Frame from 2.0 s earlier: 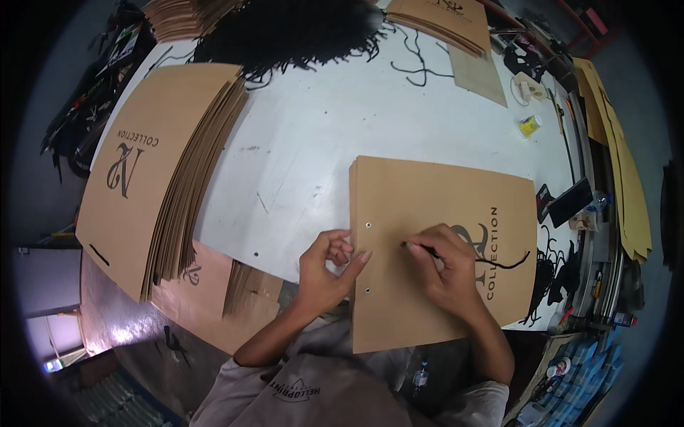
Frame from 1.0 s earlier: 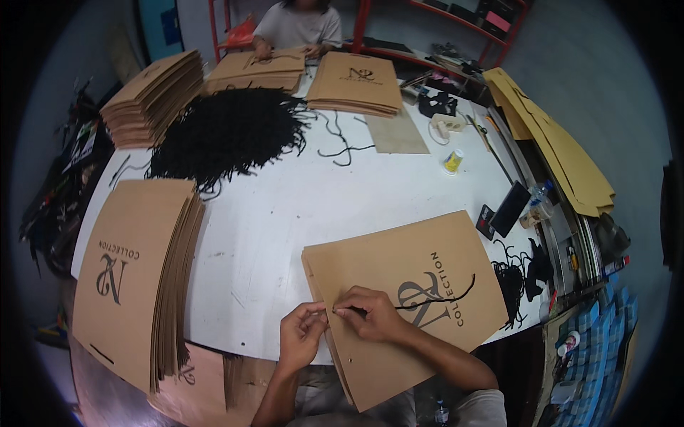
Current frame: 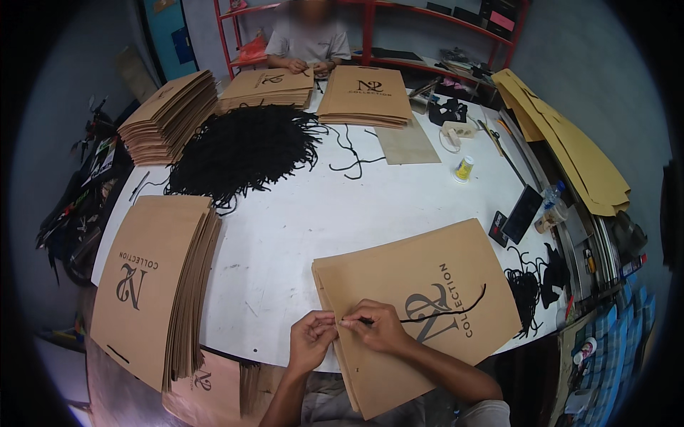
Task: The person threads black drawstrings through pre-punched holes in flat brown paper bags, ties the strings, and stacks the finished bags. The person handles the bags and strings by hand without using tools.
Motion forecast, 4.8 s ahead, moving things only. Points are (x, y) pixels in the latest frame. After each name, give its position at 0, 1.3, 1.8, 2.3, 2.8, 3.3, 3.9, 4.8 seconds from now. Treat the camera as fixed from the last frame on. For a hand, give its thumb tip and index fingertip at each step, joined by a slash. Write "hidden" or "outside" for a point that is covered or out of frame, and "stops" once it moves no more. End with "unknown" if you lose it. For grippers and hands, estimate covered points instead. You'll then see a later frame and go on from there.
black drawstring: (417, 318) (357, 302) (360, 302) (355, 306) (369, 293) (375, 291) (374, 301) (357, 327)
left hand: (336, 327)/(334, 316) (324, 330)/(323, 324) (329, 326)/(330, 322) (292, 320)/(288, 318) (363, 358)/(354, 358) (350, 358)/(356, 340) (344, 364)/(343, 349) (348, 374)/(339, 336)
right hand: (345, 322)/(346, 320) (336, 330)/(333, 328) (340, 322)/(335, 322) (369, 330)/(385, 313) (410, 345)/(407, 337) (373, 356)/(373, 351) (369, 359)/(368, 352) (351, 379)/(349, 374)

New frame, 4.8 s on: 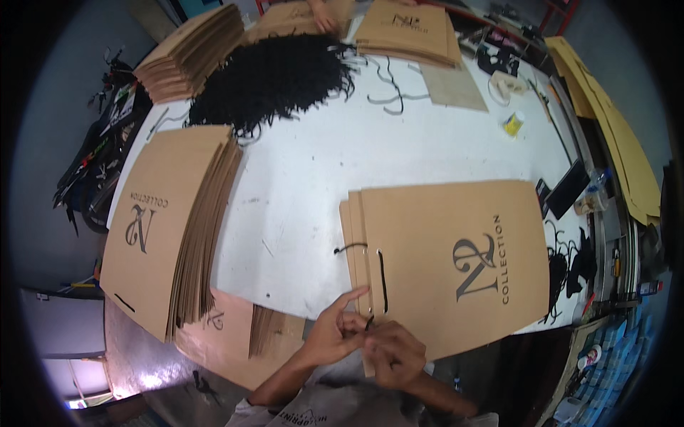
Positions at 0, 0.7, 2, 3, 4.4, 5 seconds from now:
brown paper bag with logo: (454, 269) (454, 269) (457, 186) (442, 280) (439, 290) (437, 293)
black drawstring: (383, 280) (379, 271) (267, 146) hidden (361, 353) (361, 353)
black drawstring: hidden hidden hidden (548, 262) (448, 280) (445, 280)
left hand: (364, 331)/(361, 287) (370, 311)/(375, 304) (300, 278)/(292, 265) (349, 304)/(336, 293) (363, 295)/(362, 271) (361, 297)/(362, 274)
right hand: (368, 340)/(367, 335) (379, 309)/(373, 308) (557, 277)/(567, 269) (535, 273)/(535, 268) (381, 290)/(384, 286) (377, 292)/(381, 287)

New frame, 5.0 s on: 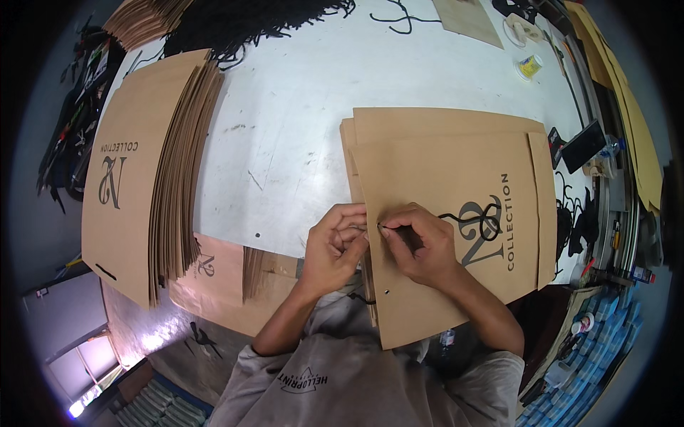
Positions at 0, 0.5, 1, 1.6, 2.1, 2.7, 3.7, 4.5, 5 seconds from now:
black drawstring: (364, 300) (364, 299) (358, 298) (358, 298) (358, 298) (353, 216) (355, 197) stops
black drawstring: (465, 220) (464, 219) (425, 211) (420, 211) (410, 207) (409, 207) (411, 210) (394, 239) (392, 226)
left hand: (366, 235)/(366, 207) (360, 233)/(355, 206) (369, 251)/(357, 204) (363, 238)/(366, 228) (327, 266)/(332, 263) (379, 267)/(374, 264) (366, 281)/(371, 249) (360, 294)/(365, 278) (362, 269)/(361, 265)
right hand: (385, 230)/(391, 224) (388, 228)/(393, 217) (374, 273)/(368, 272) (378, 231)/(375, 229) (362, 235)/(366, 230) (428, 266)/(428, 261) (396, 281)/(394, 277) (379, 305)/(382, 297) (378, 271)/(376, 264)

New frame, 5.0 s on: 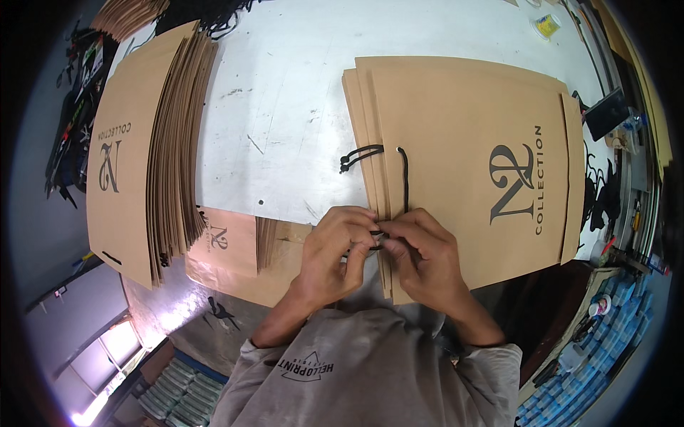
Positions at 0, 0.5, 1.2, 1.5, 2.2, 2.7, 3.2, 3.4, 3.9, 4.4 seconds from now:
brown paper bag with logo: (478, 189) (478, 189) (485, 182) (444, 76) (121, 178) (127, 161) stops
black drawstring: (363, 148) (363, 148) (362, 142) (282, 90) hidden hidden hidden hidden hidden hidden
black drawstring: (406, 187) (404, 184) (406, 183) (206, 159) (118, 272) (112, 267) stops
left hand: (372, 235)/(371, 231) (386, 235)/(391, 228) (301, 179)/(290, 166) (291, 168)/(282, 162) (319, 167)/(301, 154) (310, 167)/(298, 162) (301, 166)/(292, 164) (298, 166)/(290, 163) (353, 159)/(347, 152) (379, 156)/(361, 141)
right hand: (390, 237)/(388, 229) (404, 232)/(398, 225) (498, 123)/(507, 74) (528, 3)/outside (169, 171)/(139, 178) (261, 191)/(216, 174) (571, 199)/(575, 195) (577, 201)/(578, 199) (503, 199)/(501, 190) (469, 195)/(468, 186)

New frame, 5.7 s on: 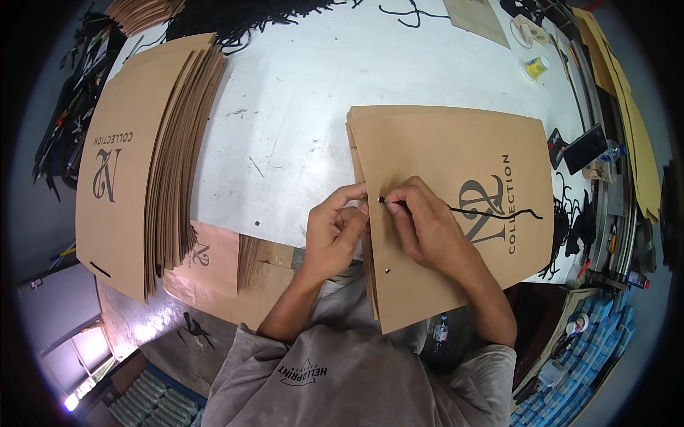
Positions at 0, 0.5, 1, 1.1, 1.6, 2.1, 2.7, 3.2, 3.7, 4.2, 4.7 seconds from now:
brown paper bag with logo: (454, 211) (457, 211) (457, 211) (457, 211) (457, 211) (457, 211) (459, 208) (457, 208) (468, 201) stops
black drawstring: (465, 211) (447, 209) (422, 193) (414, 189) (433, 201) (413, 174) (423, 174) (422, 184) (397, 215) (397, 209) (392, 200)
left hand: (365, 208)/(371, 187) (359, 229)/(358, 195) (348, 214)/(338, 193) (344, 211)/(338, 198) (352, 207)/(358, 200) (301, 203)/(297, 193) (376, 250)/(375, 238) (381, 261)/(379, 238) (382, 273)/(377, 226) (374, 274)/(372, 224) (371, 252)/(378, 241)
right hand: (393, 207)/(397, 201) (382, 224)/(373, 208) (366, 203)/(362, 192) (363, 210)/(359, 202) (374, 203)/(369, 203) (408, 221)/(410, 192) (410, 258)/(414, 251) (403, 261)/(406, 261) (388, 287)/(388, 283) (381, 277)/(383, 268) (386, 247)/(383, 244)

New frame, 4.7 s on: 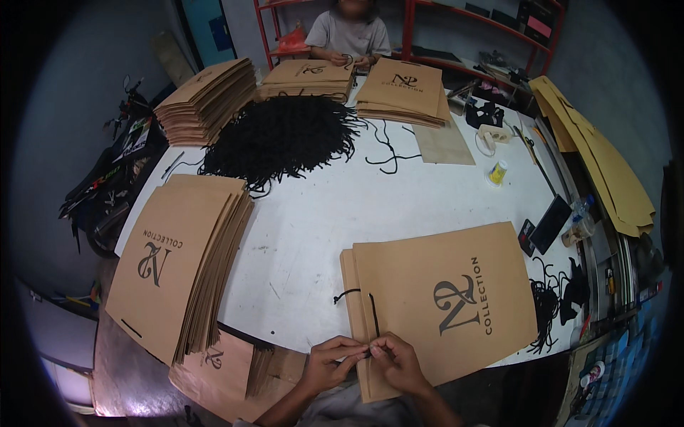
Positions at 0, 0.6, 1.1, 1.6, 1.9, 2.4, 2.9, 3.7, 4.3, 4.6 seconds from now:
brown paper bag with logo: (440, 304) (440, 304) (446, 305) (448, 303) (462, 253) (426, 306) (417, 303) (415, 311) (415, 319) (419, 321)
black drawstring: (374, 315) (373, 312) (378, 312) (377, 310) (376, 271) (334, 311) hidden hidden (343, 359) (342, 356)
black drawstring: hidden hidden hidden hidden hidden hidden (541, 336) (513, 306) (424, 280) (422, 280)
left hand: (360, 354)/(364, 346) (341, 377)/(348, 374) (341, 300)/(341, 293) (322, 298)/(320, 291) (304, 291)/(298, 276) (290, 288)/(294, 279) (305, 299)/(301, 296) (338, 319)/(324, 292) (346, 322)/(335, 295) (348, 322)/(337, 296)
right hand: (371, 349)/(369, 348) (358, 353)/(357, 343) (438, 278)/(446, 225) (440, 275)/(446, 229) (500, 206)/(516, 188) (464, 381)/(467, 371) (541, 342)/(542, 342) (492, 316)/(497, 311) (419, 320)/(419, 308) (391, 321)/(392, 313)

